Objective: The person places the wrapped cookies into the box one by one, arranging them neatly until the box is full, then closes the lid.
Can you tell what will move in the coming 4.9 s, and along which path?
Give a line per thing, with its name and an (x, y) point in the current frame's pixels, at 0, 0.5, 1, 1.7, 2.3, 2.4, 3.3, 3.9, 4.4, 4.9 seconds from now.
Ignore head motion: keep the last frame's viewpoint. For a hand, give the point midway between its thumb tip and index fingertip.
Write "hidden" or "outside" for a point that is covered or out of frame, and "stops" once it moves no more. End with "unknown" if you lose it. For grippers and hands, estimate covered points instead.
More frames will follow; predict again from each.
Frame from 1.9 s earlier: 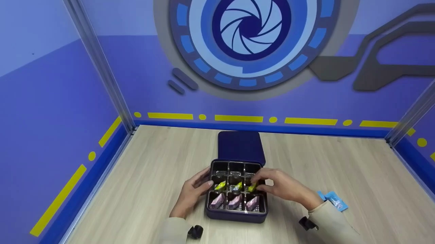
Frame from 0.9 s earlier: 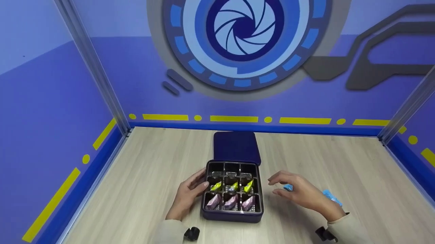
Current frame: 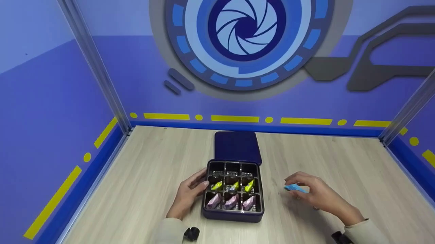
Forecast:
blue wrapped cookie: (294, 188) (294, 188) (294, 188) (293, 190) (294, 190) (294, 190) (292, 184) (286, 178) (279, 173) (268, 167)
right hand: (289, 191) (300, 191) (300, 191) (293, 191) (295, 192) (295, 192) (292, 184) (286, 180) (279, 175) (267, 171)

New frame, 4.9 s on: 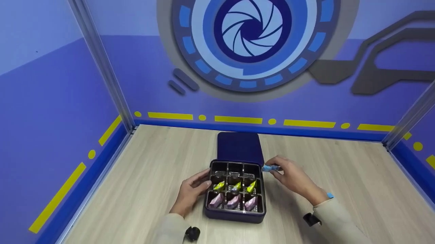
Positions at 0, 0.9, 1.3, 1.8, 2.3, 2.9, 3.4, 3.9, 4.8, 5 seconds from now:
blue wrapped cookie: (271, 168) (248, 167) (241, 165) (235, 163) (227, 163) (222, 167) (220, 168) (219, 169) stops
right hand: (269, 172) (249, 169) (242, 167) (235, 166) (227, 165) (222, 169) (219, 170) stops

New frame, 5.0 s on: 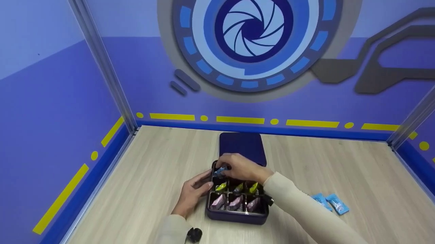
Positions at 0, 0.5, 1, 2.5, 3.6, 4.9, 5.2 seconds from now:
right hand: (221, 172) (225, 171) (235, 171) (285, 181) (310, 194) (315, 202) (319, 204)

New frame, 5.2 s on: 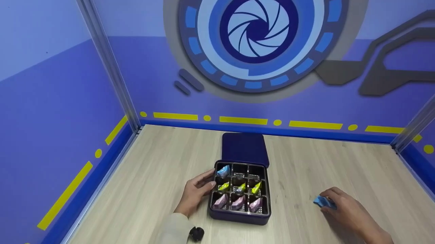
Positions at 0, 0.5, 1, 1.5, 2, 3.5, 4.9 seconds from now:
blue wrapped cookie: (324, 202) (324, 202) (326, 200) (325, 198) (316, 195) (287, 180) (262, 168)
right hand: (321, 206) (322, 205) (323, 202) (321, 201) (314, 198) (285, 182) (261, 172)

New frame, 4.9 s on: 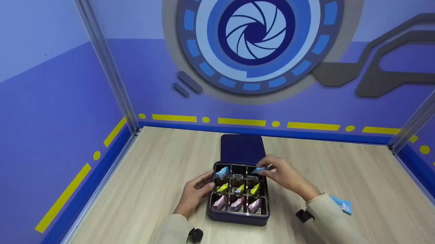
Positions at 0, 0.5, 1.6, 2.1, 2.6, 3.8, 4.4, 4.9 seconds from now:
blue wrapped cookie: (260, 169) (250, 169) (240, 171) stops
right hand: (259, 173) (249, 171) (240, 174) (239, 175) (239, 174) (245, 179) (253, 184) (266, 188)

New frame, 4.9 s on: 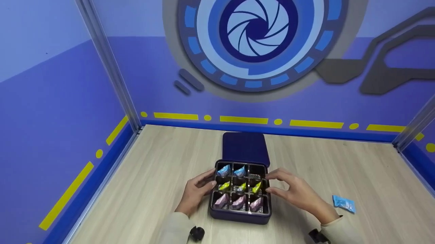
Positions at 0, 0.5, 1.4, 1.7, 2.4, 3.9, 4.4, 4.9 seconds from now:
right hand: (268, 186) (284, 190) (309, 194) (319, 196) (333, 204) (341, 205) (340, 202) (337, 200)

